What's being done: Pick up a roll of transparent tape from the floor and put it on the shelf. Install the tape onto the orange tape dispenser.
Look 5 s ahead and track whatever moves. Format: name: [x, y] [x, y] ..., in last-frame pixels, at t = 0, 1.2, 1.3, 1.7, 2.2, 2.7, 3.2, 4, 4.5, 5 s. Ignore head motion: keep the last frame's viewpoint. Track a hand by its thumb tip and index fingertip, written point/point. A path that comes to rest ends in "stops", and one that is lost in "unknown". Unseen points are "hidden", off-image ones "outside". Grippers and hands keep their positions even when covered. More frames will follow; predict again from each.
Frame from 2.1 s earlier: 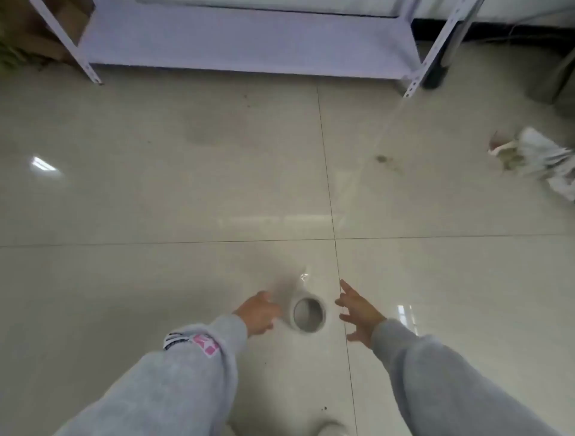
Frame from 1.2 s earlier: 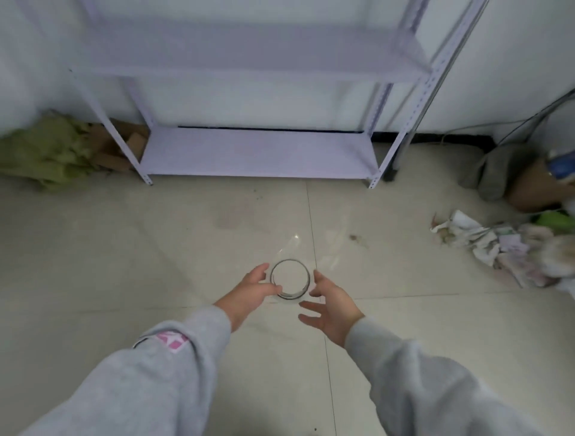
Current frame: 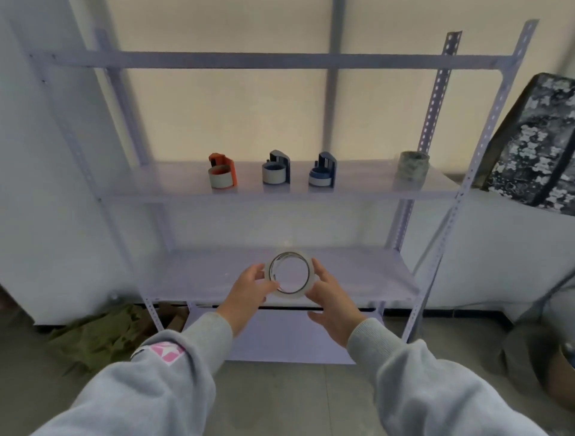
wide transparent tape roll: [290, 272] [172, 169] [175, 171] [173, 169] [173, 169] [173, 169] [173, 169] [173, 169] [174, 162] [208, 159]
orange tape dispenser: [223, 171] [223, 171] [223, 171] [223, 171] [223, 171] [227, 167] [215, 159] [202, 152] stops
white tape roll with patterned core: [220, 178] [220, 178] [220, 178] [220, 178] [225, 174] [220, 176] [198, 150] [136, 171] stops
left hand: [278, 280]/[266, 264] [161, 164]/[163, 164] [164, 163]/[166, 167] [189, 153]/[182, 142] [232, 178]/[219, 161] [225, 180]/[220, 164] [203, 156]/[194, 141] [147, 172]/[122, 158] [169, 156]/[171, 157] [201, 161]/[205, 155]
right hand: [306, 290]/[309, 260] [176, 181]/[185, 164] [178, 182]/[185, 166] [197, 181]/[199, 172] [223, 186]/[223, 172] [231, 180]/[232, 167] [203, 163]/[204, 145] [177, 166]/[188, 159] [183, 165]/[190, 157] [221, 156]/[219, 150]

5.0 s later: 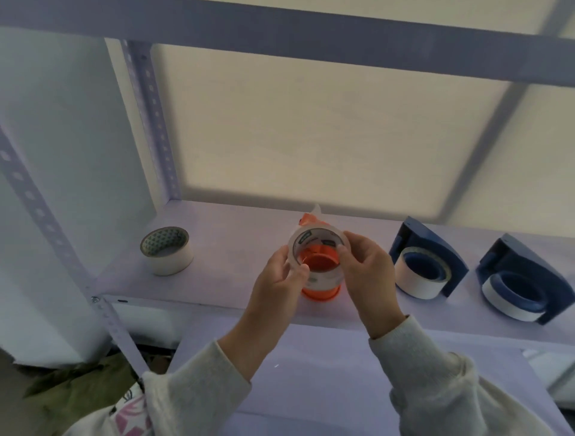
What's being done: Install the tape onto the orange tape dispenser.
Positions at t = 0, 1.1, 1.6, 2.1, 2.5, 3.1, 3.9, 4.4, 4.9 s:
wide transparent tape roll: [319, 255] [319, 259] [312, 282] [314, 286] [312, 288] [320, 284] [336, 260] [345, 299] [358, 327]
orange tape dispenser: [319, 259] [323, 234] [319, 255] [311, 260] [310, 254] [312, 265] [293, 268] [314, 296] [336, 336]
left hand: [308, 264]/[311, 245] [306, 242]/[314, 252] [320, 275]/[324, 269] [325, 293]/[322, 277] [324, 292]/[323, 281] [329, 273]/[324, 275] [270, 235]/[279, 236] [319, 240]/[343, 269] [362, 333]/[364, 308]
right hand: [339, 245]/[335, 231] [331, 265]/[334, 250] [324, 243]/[312, 248] [320, 237]/[321, 239] [303, 246]/[304, 257] [339, 218]/[331, 222] [398, 203]/[398, 210] [358, 192]/[357, 196] [345, 213]/[343, 221]

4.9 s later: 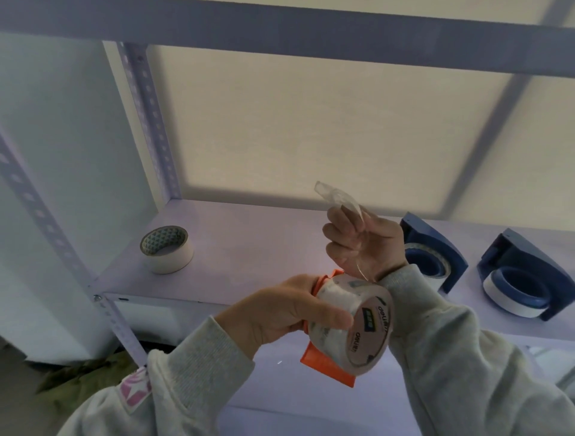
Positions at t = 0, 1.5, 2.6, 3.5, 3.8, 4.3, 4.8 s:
wide transparent tape roll: [351, 324] [324, 280] [321, 275] [300, 254] [305, 252] [307, 260] [306, 263]
orange tape dispenser: [328, 333] [325, 257] [346, 258] [324, 235] [326, 236] [315, 239] [316, 246]
left hand: [355, 330]/[359, 305] [351, 311]/[340, 280] [347, 303]/[349, 274] [313, 253]/[311, 261] [306, 248]/[307, 235] [295, 258]/[301, 271] [285, 242]/[270, 268]
right hand: [339, 210]/[337, 218] [345, 214]/[349, 194] [359, 216]/[347, 212] [325, 245]/[306, 232] [326, 254]/[315, 236] [321, 240]/[320, 235] [315, 232]/[329, 233]

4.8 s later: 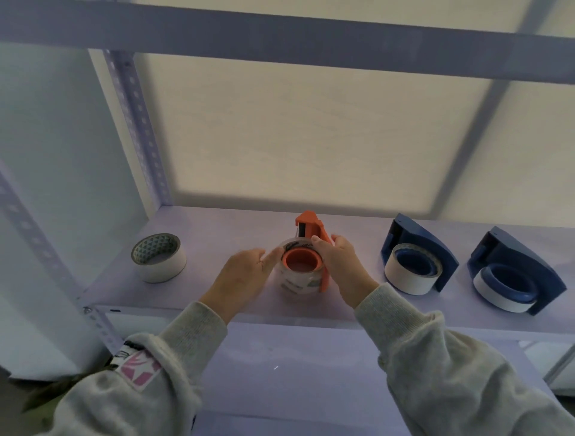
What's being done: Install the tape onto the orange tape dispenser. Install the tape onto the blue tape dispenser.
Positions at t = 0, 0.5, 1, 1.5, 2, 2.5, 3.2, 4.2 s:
wide transparent tape roll: [301, 267] [284, 256] stops
orange tape dispenser: [310, 249] [294, 247] stops
narrow transparent tape roll: hidden hidden outside outside outside outside [488, 212] [362, 239]
left hand: [279, 247]/[266, 273] [299, 238]/[285, 195] [408, 239]/[393, 194] outside outside outside [483, 269]/[443, 206] [368, 285]/[331, 232]
right hand: [309, 235]/[323, 237] [321, 246]/[331, 208] [436, 249]/[444, 210] outside outside outside [509, 237]/[513, 201] [372, 257]/[377, 233]

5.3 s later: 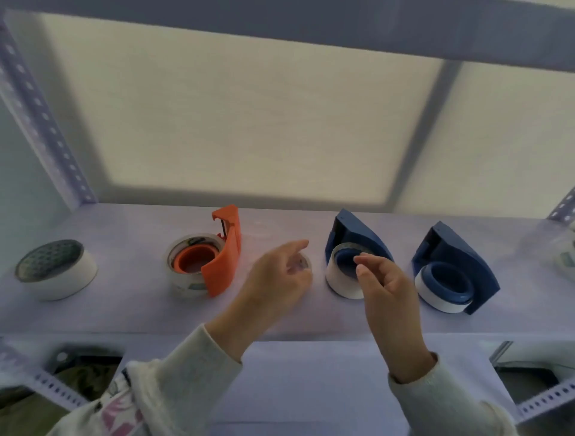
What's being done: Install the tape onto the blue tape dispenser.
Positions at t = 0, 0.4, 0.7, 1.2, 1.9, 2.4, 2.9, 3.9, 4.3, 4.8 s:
narrow transparent tape roll: [301, 266] [301, 266] [301, 266] [301, 266] [301, 266] [301, 266] [279, 272] [374, 270] [371, 283] [387, 281]
white tape roll with patterned core: [347, 272] [361, 269] [349, 248] [110, 211] [32, 251] [48, 248] stops
blue tape dispenser: [357, 247] [357, 247] [357, 247] [357, 247] [357, 247] [357, 247] [357, 247] [357, 247] [362, 256] [367, 261]
left hand: [310, 273]/[305, 238] [383, 287]/[359, 251] [359, 271]/[334, 221] [71, 217]/[64, 190] outside outside [270, 247]/[276, 256] [369, 260]/[354, 246] [340, 269]/[344, 263] [345, 260]/[344, 241]
right hand: [360, 264]/[353, 254] [370, 271]/[379, 253] [383, 259]/[385, 236] [113, 243]/[127, 196] [49, 254]/[26, 238] [89, 235]/[97, 209] [281, 277]/[286, 251] [363, 284]/[371, 259] [344, 293]/[358, 285] [377, 294]/[374, 288]

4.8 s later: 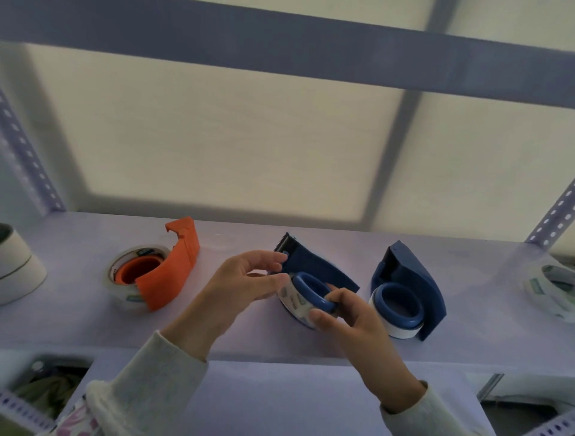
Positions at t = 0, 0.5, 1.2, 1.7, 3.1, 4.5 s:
narrow transparent tape roll: [305, 301] [285, 310] [300, 305] [305, 304] [305, 297] [310, 296]
blue tape dispenser: [314, 280] [284, 298] [279, 308] [281, 309] [289, 318] [281, 298]
left hand: [285, 277]/[288, 258] [257, 301]/[257, 298] [245, 268]/[241, 277] [245, 268]/[241, 273] [244, 291]/[238, 296] [217, 252]/[207, 261]
right hand: [308, 315]/[314, 308] [297, 322]/[289, 319] [302, 328]/[292, 309] [304, 333]/[296, 312] [327, 290]/[320, 294] [311, 331]/[299, 285]

